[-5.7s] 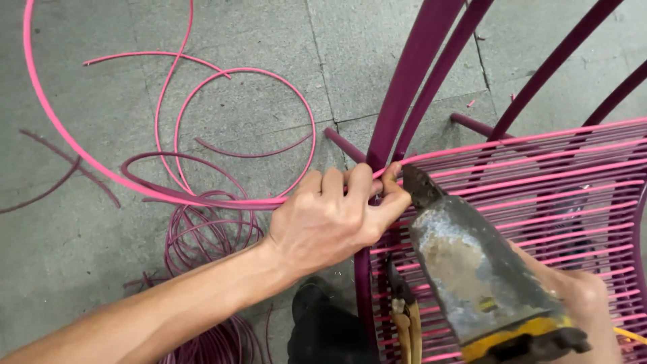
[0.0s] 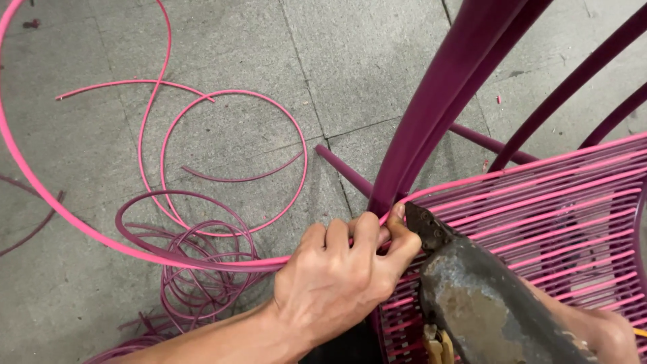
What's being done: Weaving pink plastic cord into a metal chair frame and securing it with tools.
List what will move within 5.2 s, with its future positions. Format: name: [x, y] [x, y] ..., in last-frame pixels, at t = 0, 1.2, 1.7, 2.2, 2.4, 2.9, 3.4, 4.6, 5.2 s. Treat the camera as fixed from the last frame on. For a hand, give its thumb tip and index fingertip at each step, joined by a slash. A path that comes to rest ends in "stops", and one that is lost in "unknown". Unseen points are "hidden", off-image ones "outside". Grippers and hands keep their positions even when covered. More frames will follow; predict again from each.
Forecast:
gray pneumatic staple gun: [490, 303] outside outside stops
cream-handled pruning shears: [437, 342] [437, 342] [437, 342] [437, 342] [437, 342] [436, 336] [390, 320] [439, 290] [423, 299]
long pink plastic cord: [91, 233] [45, 336] outside [125, 275] [91, 283] [118, 302] [116, 300] [106, 321] [107, 313]
long purple plastic cord: [147, 197] [165, 312] [212, 332] [216, 239] [187, 255] [221, 258] [214, 254] [219, 272] [216, 260]
left hand: [382, 227]/[386, 219] [377, 235]/[395, 222] [396, 242]/[396, 227] [414, 254]/[397, 238] [406, 274]/[390, 248] [422, 276]/[401, 276] [382, 201]/[360, 191] [382, 200]/[365, 193] [369, 205]/[360, 193]
right hand: [567, 312]/[550, 276] [506, 363]/[508, 291] [436, 245]/[439, 225] [418, 172]/[418, 161] [411, 178]/[409, 165] [420, 181]/[418, 171] [425, 183]/[420, 172] [414, 268]/[406, 264] [395, 274]/[390, 267]

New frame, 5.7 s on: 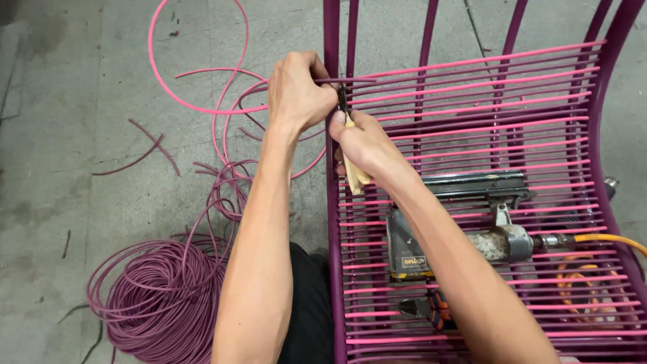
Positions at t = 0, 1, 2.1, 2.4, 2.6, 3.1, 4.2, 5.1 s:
cream-handled pruning shears: [349, 140] [342, 154] [410, 150] [438, 171] [455, 179] [483, 202] outside outside
long pink plastic cord: [177, 99] [168, 99] [177, 127] [160, 130] [171, 133] [180, 152] [278, 155] [312, 130]
long purple plastic cord: [243, 97] [245, 94] [249, 180] [255, 194] [240, 212] [254, 216] [340, 160] [314, 238]
left hand: [323, 86]/[321, 81] [320, 90]/[321, 84] [338, 86]/[322, 88] [342, 85]/[325, 87] [332, 81]/[331, 77] [345, 87]/[333, 81] [459, 127]/[453, 87] [455, 155]/[475, 134]
right hand: [334, 116]/[333, 134] [331, 107]/[333, 142] [394, 183]/[406, 141] [393, 162]/[409, 135] [400, 150]/[414, 133] [431, 171]/[440, 154] [490, 108]/[477, 91] [522, 125]/[527, 133]

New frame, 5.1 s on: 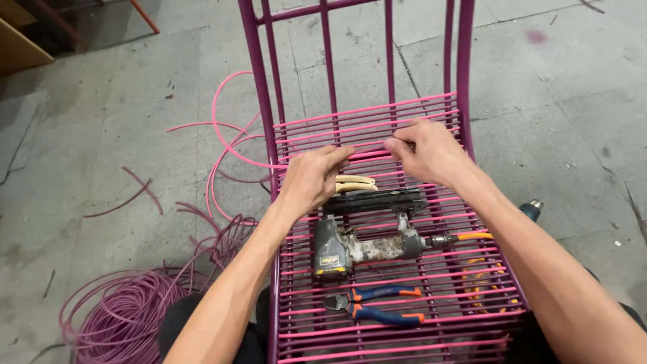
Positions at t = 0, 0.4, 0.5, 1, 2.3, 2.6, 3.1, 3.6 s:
long pink plastic cord: [231, 150] [241, 142] [244, 143] [259, 130] [279, 92] [298, 86] [274, 106] [283, 86]
long purple plastic cord: [233, 233] [233, 225] [227, 225] [228, 222] [170, 146] [165, 61] [234, 77] [297, 92]
left hand: [340, 166]/[353, 150] [351, 156]/[345, 155] [354, 153]/[348, 151] [371, 162]/[360, 157] [163, 193]/[151, 177] [82, 90]/[83, 85] unknown
right hand: [390, 144]/[400, 151] [392, 145]/[383, 135] [392, 143]/[382, 134] [401, 166]/[399, 168] [454, 105]/[451, 110] [461, 121]/[460, 127] [442, 126]/[442, 140] [347, 140]/[330, 141]

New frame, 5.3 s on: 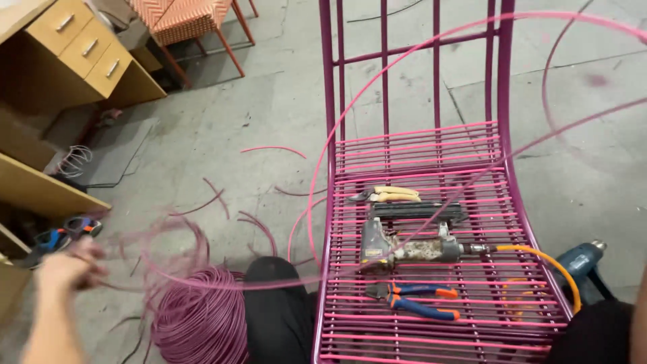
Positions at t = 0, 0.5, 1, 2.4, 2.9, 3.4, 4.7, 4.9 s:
long pink plastic cord: hidden hidden [356, 86] [320, 128] [333, 103] [368, 110] [335, 139] [324, 131]
long purple plastic cord: [354, 269] [338, 280] [313, 298] [428, 96] [477, 111] [459, 102] [430, 193] [427, 198]

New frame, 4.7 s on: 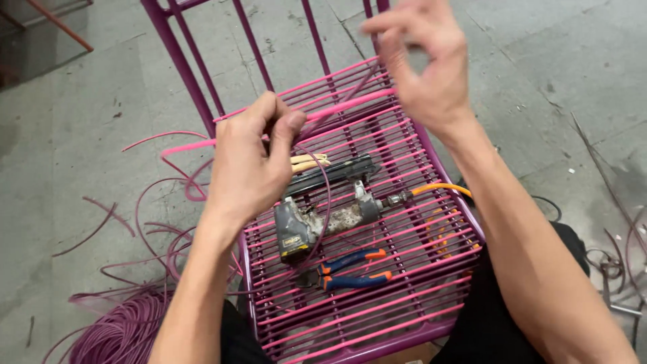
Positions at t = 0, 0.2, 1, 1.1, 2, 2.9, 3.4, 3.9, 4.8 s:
long pink plastic cord: [187, 147] [162, 141] [288, 64] [180, 95] [154, 157] [173, 123] [140, 39] [167, 162] [235, 129]
long purple plastic cord: [326, 182] [323, 189] [125, 147] [142, 142] [157, 180] [162, 155] [139, 25] [187, 135] [260, 141]
left hand: [289, 107]/[283, 124] [263, 96]/[261, 113] [234, 89]/[236, 72] [310, 95]/[297, 83] [282, 101]/[277, 104] [304, 98]/[307, 94] [9, 201]/[20, 172] unknown
right hand: [386, 35]/[371, 35] [356, 79]/[355, 79] [356, 65]/[358, 95] [355, 77]/[363, 105] [331, 77]/[319, 68] [344, 88]/[339, 100] [406, 13]/[401, 29] [415, 48]/[413, 54] [403, 61]/[398, 77]

